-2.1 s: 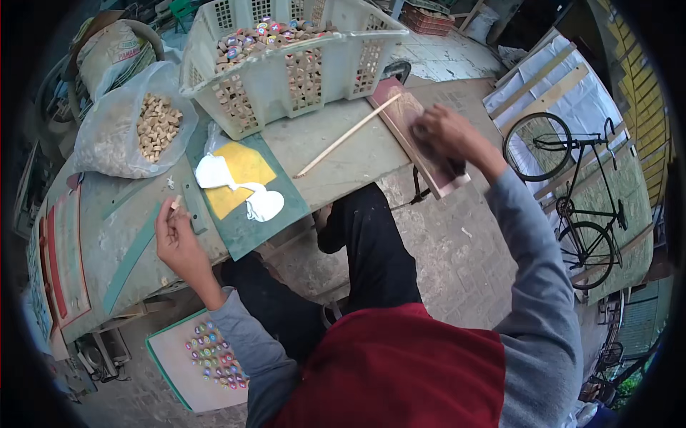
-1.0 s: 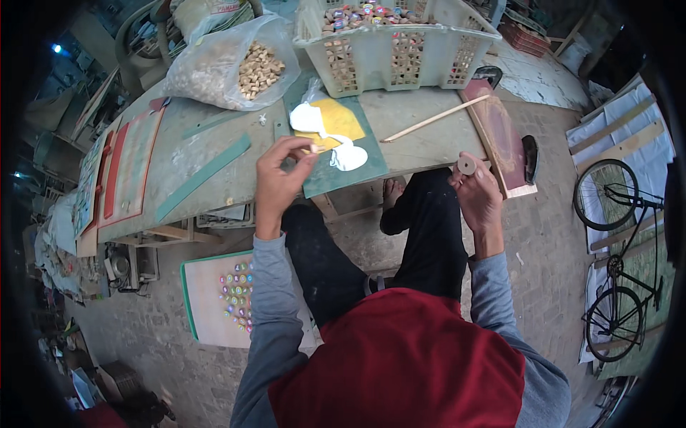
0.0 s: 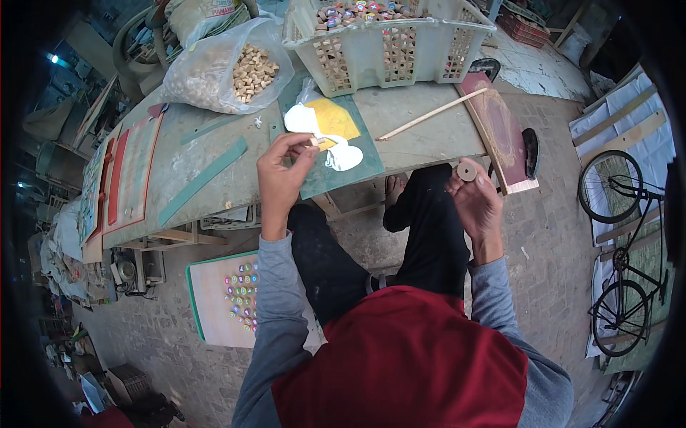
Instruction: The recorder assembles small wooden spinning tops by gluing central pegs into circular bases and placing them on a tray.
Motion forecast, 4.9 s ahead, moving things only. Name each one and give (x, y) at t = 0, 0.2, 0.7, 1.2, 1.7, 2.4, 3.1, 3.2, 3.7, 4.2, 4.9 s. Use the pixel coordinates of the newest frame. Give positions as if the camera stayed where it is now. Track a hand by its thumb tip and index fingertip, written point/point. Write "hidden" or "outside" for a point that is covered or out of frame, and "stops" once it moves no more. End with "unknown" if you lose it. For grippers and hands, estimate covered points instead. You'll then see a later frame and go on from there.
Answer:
round wooden disc with yellow and blue sticker: (466, 171) (447, 171) (414, 183) (409, 186) (405, 188) (408, 195) (406, 196) (405, 196) (403, 183) (408, 190) (400, 202)
small wooden peg with round head: (316, 141) (314, 146) (388, 185) (393, 189) (390, 193) (393, 199) (391, 201) (391, 200) (390, 196) (404, 203) (401, 214)
left hand: (313, 149)/(310, 138) (305, 155)/(305, 138) (383, 196)/(376, 173) (384, 200)/(384, 177) (383, 202)/(384, 181) (385, 211)/(387, 190) (387, 210)/(384, 190) (386, 211)/(383, 190) (392, 205)/(381, 184) (390, 214)/(391, 195) (399, 216)/(390, 186)
right hand: (481, 179)/(462, 159) (465, 179)/(441, 159) (437, 187)/(400, 165) (429, 190)/(400, 167) (424, 195)/(399, 170) (414, 211)/(408, 177) (410, 211)/(403, 179) (411, 210)/(404, 178) (397, 220)/(403, 167) (398, 213)/(401, 180) (389, 227)/(388, 194)

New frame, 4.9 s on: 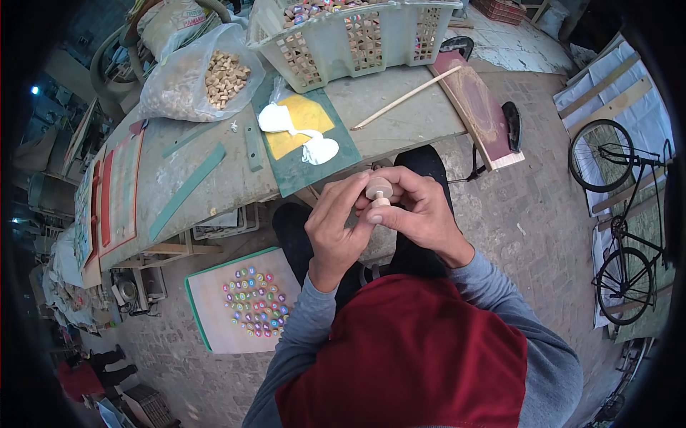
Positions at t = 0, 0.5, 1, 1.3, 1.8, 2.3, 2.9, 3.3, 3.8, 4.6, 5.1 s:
round wooden disc with yellow and blue sticker: (378, 188) (389, 183) (390, 188) (389, 183) (373, 182) (373, 181) (373, 202) (371, 202) (346, 196) (351, 197) (347, 202)
small wooden peg with round head: (381, 201) (392, 195) (392, 201) (392, 195) (388, 174) (383, 170) (373, 185) (371, 185) (348, 181) (351, 181) (347, 186)
left hand: (379, 203)/(365, 174) (379, 198)/(381, 172) (379, 202)/(381, 176) (380, 199)/(383, 172) (378, 195)/(369, 163) (374, 191)/(367, 163) (373, 200)/(365, 190) (380, 202)/(363, 193) (366, 194)/(328, 189) (370, 195)/(336, 184) (364, 198)/(332, 190)
right hand: (369, 215)/(365, 182) (383, 207)/(373, 174) (381, 216)/(374, 181) (383, 205)/(373, 176) (400, 162)/(357, 187) (368, 197)/(379, 160) (365, 207)/(371, 175) (365, 205)/(371, 175) (346, 210)/(350, 165) (348, 206)/(349, 166) (343, 208)/(347, 174)

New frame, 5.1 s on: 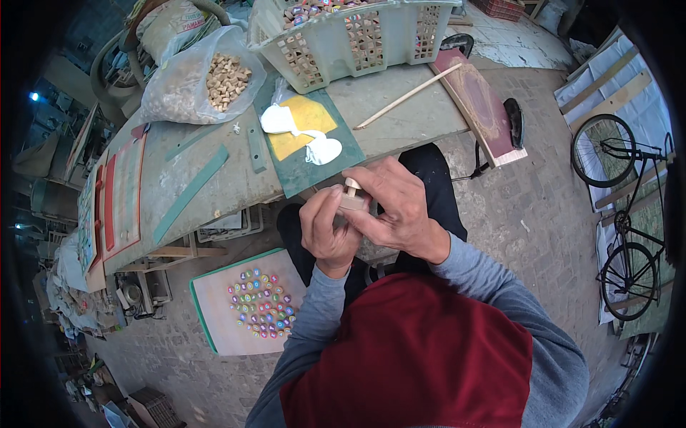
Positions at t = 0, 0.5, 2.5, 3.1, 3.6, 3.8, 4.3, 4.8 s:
round wooden disc with yellow and blue sticker: (352, 201) (329, 174) (351, 178) (347, 186) (343, 188) (343, 187) (329, 187) (231, 319)
small wooden peg with round head: (352, 185) (342, 168) (355, 194) (359, 193) (356, 195) (356, 194) (340, 195) hidden
left hand: (368, 198)/(337, 190) (335, 184)/(322, 158) (342, 189)/(354, 166) (343, 203)/(339, 168) (342, 204)/(341, 177) (344, 204)/(342, 177) (325, 201)/(322, 174) (233, 310)/(221, 304)
right hand: (348, 207)/(351, 174) (367, 193)/(363, 151) (358, 205)/(354, 193) (355, 207)/(360, 185) (355, 209)/(358, 185) (356, 207)/(357, 185) (353, 208)/(355, 183) (428, 172)/(426, 168)

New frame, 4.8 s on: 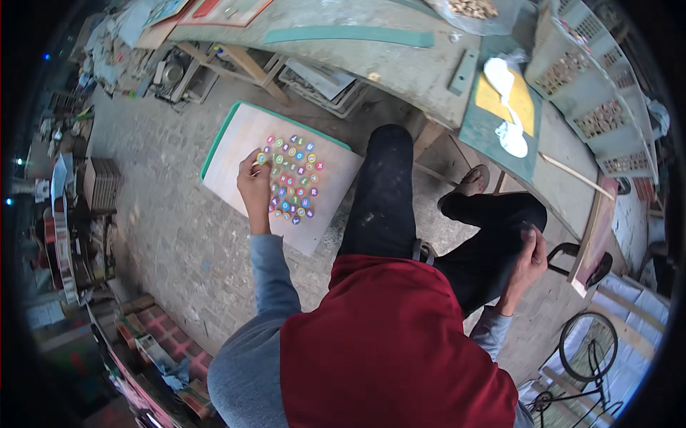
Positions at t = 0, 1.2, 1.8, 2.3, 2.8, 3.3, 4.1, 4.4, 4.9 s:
round wooden disc with yellow and blue sticker: (257, 168) (322, 151) stops
left hand: (269, 163)/(262, 147) (318, 154)/(313, 146) (354, 183)/(356, 182) (403, 190)/(394, 151) (401, 191)/(389, 154) unknown
right hand: (532, 232)/(530, 225) (530, 223)/(529, 221) (522, 225)/(521, 223) (438, 206)/(440, 205) (433, 193)/(434, 188) (431, 193)/(434, 184) (428, 213)/(431, 210) (409, 202)/(412, 198) (515, 210)/(513, 212)

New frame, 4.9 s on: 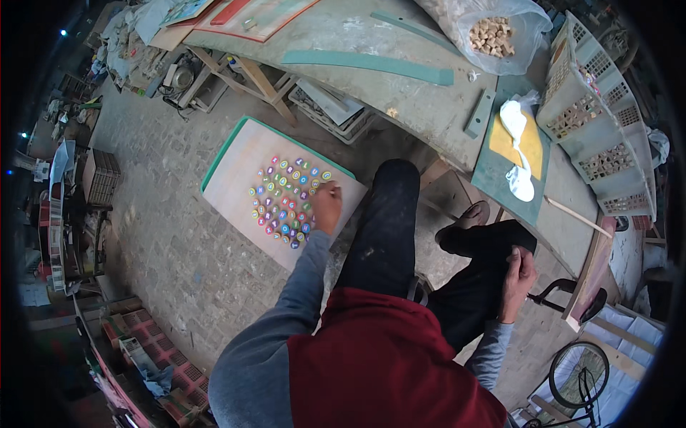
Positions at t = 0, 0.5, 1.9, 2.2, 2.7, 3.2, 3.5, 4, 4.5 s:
round wooden disc with yellow and blue sticker: (327, 175) (322, 165) (472, 249) (451, 226) (474, 234) (486, 237) (498, 247) (498, 249) (494, 255)
small wooden peg with round head: hidden hidden (481, 255) (532, 270) (531, 245) (551, 223) stops
left hand: (338, 189)/(335, 182) (329, 181)/(328, 172) (459, 262)/(467, 237) (428, 228)/(445, 201) (449, 237)/(468, 209) (472, 244)/(479, 220) (479, 252)/(490, 229) (472, 248)/(487, 220) (470, 252)/(483, 225)
right hand: (516, 248)/(513, 250) (502, 240)/(502, 239) (471, 258)/(478, 245) (527, 273)/(531, 257) (519, 250)/(533, 242) (551, 238)/(561, 233) (496, 264)/(503, 245) (487, 263)/(501, 243) (487, 255)/(496, 246)

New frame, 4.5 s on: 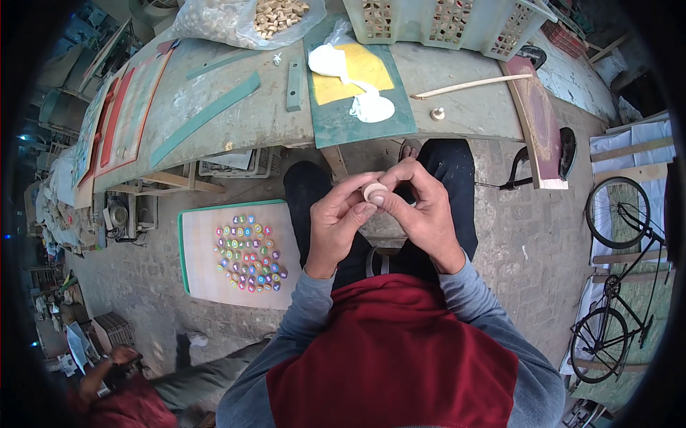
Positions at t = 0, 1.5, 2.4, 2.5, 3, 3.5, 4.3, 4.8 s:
round wooden disc with yellow and blue sticker: (375, 193) hidden (191, 92) stops
left hand: (367, 203)/(365, 170) (176, 76)/(175, 70) (194, 98)/(187, 94) (194, 102)/(186, 101) (308, 12)/(304, 4) (401, 26)/(401, 19) (438, 130)/(425, 98) (440, 128)/(431, 113)
right hand: (377, 196)/(381, 181) (450, 161)/(447, 175) (447, 164)/(446, 175) (447, 164)/(446, 175) (447, 165)/(444, 163) (443, 166)/(443, 167) outside (498, 8)/(492, 5)

